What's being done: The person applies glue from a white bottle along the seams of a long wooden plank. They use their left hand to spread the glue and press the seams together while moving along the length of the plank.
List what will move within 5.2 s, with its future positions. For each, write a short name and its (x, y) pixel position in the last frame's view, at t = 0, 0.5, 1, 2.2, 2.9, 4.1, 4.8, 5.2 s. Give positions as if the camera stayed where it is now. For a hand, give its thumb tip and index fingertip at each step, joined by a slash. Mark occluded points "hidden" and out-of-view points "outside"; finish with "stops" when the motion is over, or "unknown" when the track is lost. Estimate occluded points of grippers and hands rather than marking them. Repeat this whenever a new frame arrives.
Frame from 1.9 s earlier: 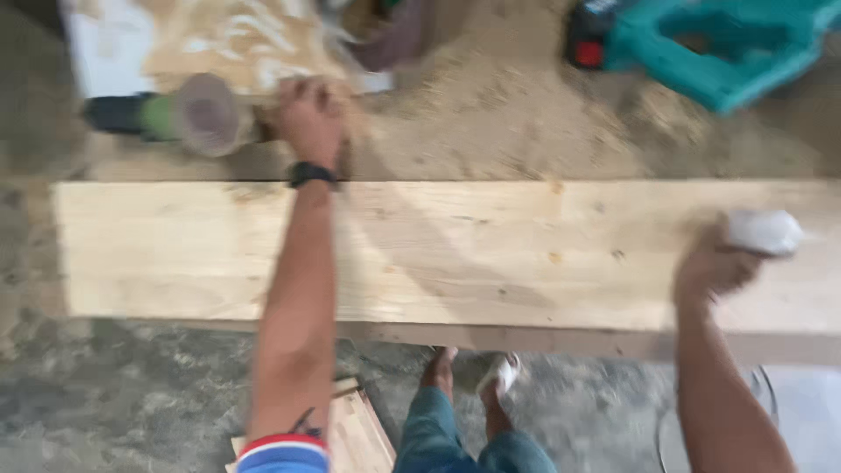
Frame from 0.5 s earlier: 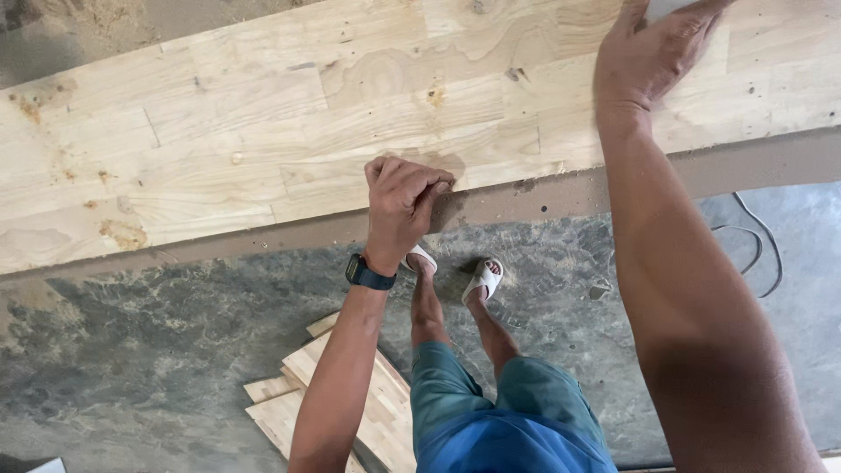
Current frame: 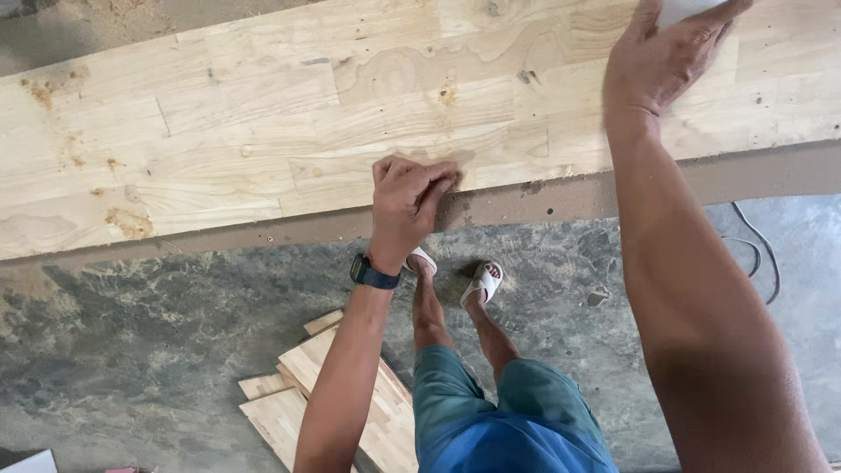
left hand: (449, 181)/(454, 173) (447, 197)/(454, 180) (450, 198)/(457, 180) (455, 197)/(464, 177) (451, 192)/(460, 176) (459, 180)/(433, 172) (457, 175)/(431, 172) (481, 175)/(435, 174)

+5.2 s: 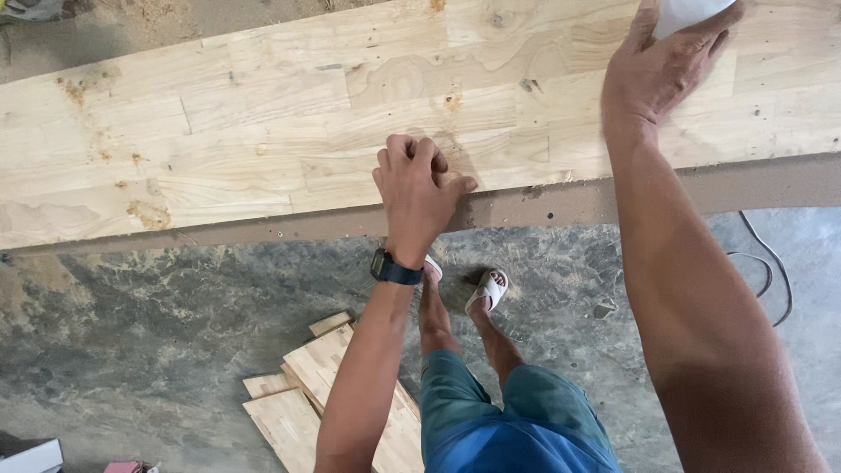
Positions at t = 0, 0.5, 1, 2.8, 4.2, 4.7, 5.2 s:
white plastic glue bottle: (691, 14) (695, 13) (695, 11) (562, 238) (504, 262) stops
left hand: (481, 180)/(437, 178) (473, 178)/(428, 169) (456, 172)/(420, 179) (276, 153)/(259, 146) (269, 146)/(257, 150) stops
right hand: (658, 5)/(746, 5) (657, 2)/(746, 5) (659, 0)/(747, 1) (578, 239)/(566, 214) (495, 272)/(501, 265) stops

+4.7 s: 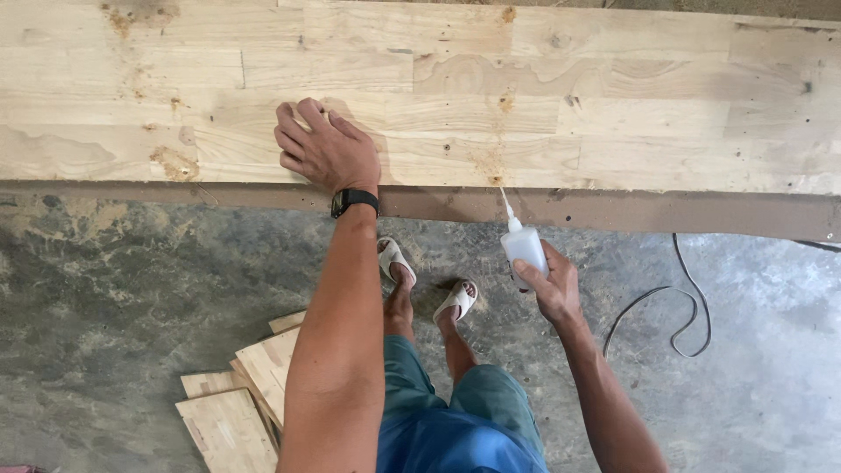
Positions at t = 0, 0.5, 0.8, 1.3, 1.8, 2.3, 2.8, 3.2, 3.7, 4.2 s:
white plastic glue bottle: (524, 254) (526, 253) (524, 254) (537, 241) (708, 72) (711, 91) (715, 92) (704, 77) (702, 70) (703, 67)
left hand: (331, 114)/(319, 113) (330, 112)/(319, 112) (329, 111)/(318, 112) (323, 113)/(310, 110) (328, 113)/(311, 104) outside outside (448, 133)/(438, 143) (456, 132)/(455, 134) (458, 120)/(414, 80)
right hand: (518, 261)/(519, 257) (517, 262)/(520, 261) (517, 262)/(520, 263) (530, 257)/(534, 242) (670, 64)/(751, 73) (674, 84)/(745, 104) (674, 84)/(743, 107) (667, 71)/(739, 89) (665, 67)/(735, 88) (668, 62)/(735, 80)

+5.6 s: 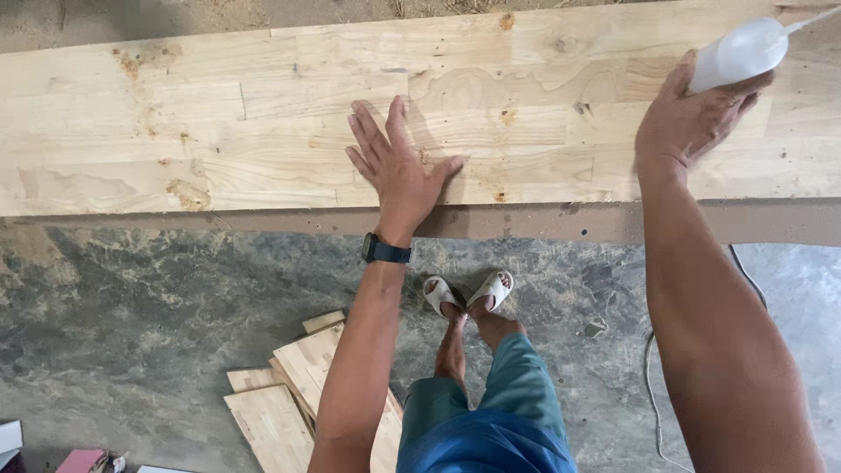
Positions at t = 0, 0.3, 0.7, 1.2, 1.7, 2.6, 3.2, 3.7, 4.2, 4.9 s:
white plastic glue bottle: (738, 58) (741, 56) (740, 52) (724, 122) (488, 253) (478, 252) (476, 252) (500, 236) (740, 74) (778, 55)
left hand: (464, 156)/(394, 100) (462, 171)/(388, 100) (304, 162)/(266, 134) (295, 126)/(254, 126) (290, 129)/(256, 133) (289, 124)/(248, 126) (285, 123)/(247, 129) (287, 136)/(252, 135) (289, 130)/(250, 131) (265, 85)/(243, 72)
right hand: (696, 56)/(779, 69) (698, 54)/(779, 69) (696, 51)/(781, 70) (666, 120)/(747, 114) (476, 273)/(489, 253) (468, 263)/(476, 254) (465, 265)/(475, 255) (496, 255)/(500, 240) (688, 76)/(786, 69) (729, 51)/(815, 62)

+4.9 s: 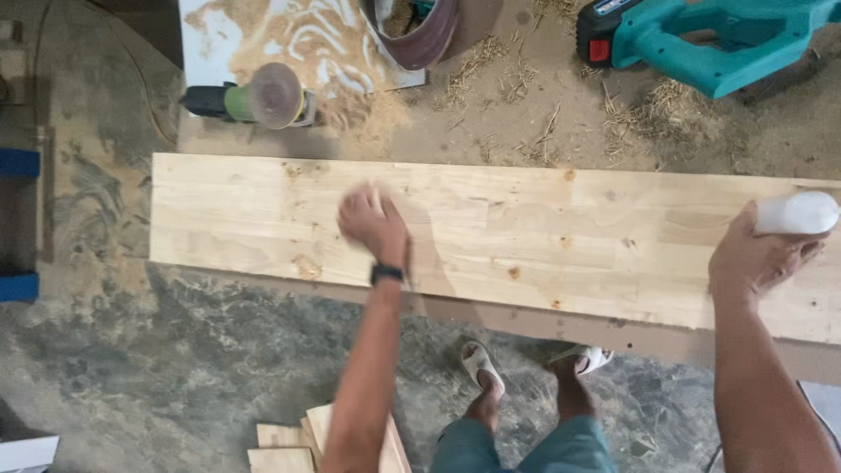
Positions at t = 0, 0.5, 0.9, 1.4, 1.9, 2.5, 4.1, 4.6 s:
white plastic glue bottle: (796, 214) (796, 218) (794, 211) (795, 206) (797, 205) (798, 204) (771, 241) (564, 315)
left hand: (380, 195)/(366, 185) (372, 104)/(375, 107) (509, 220)/(503, 228) (518, 232)/(512, 236) (500, 218)/(484, 205) (525, 224)/(466, 170) (498, 296)/(484, 252) (495, 294)/(475, 253)
right hand: (754, 205)/(829, 225) (753, 208)/(831, 230) (752, 205)/(832, 226) (757, 198)/(837, 222) (757, 197)/(839, 220) (757, 198)/(835, 220) (779, 277)/(777, 242) (548, 339)/(560, 330)

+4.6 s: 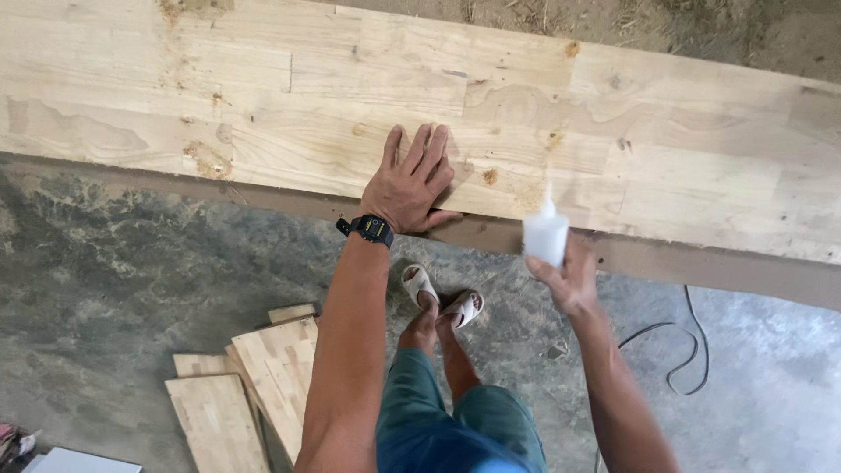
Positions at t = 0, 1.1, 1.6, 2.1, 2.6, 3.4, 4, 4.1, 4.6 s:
white plastic glue bottle: (545, 239) (523, 221) (590, 212) (691, 160) stops
left hand: (466, 213)/(444, 160) (464, 209)/(444, 160) (463, 210)/(443, 162) (460, 216)/(448, 163) (470, 211)/(455, 166) (448, 209)/(433, 176) outside outside outside
right hand: (525, 266)/(536, 256) (516, 231)/(521, 249) (555, 223)/(581, 203) (649, 191)/(688, 200) (391, 255)/(362, 232) (419, 326)/(414, 306) (616, 145)/(620, 142) (613, 141)/(618, 139) (628, 137)/(627, 133)

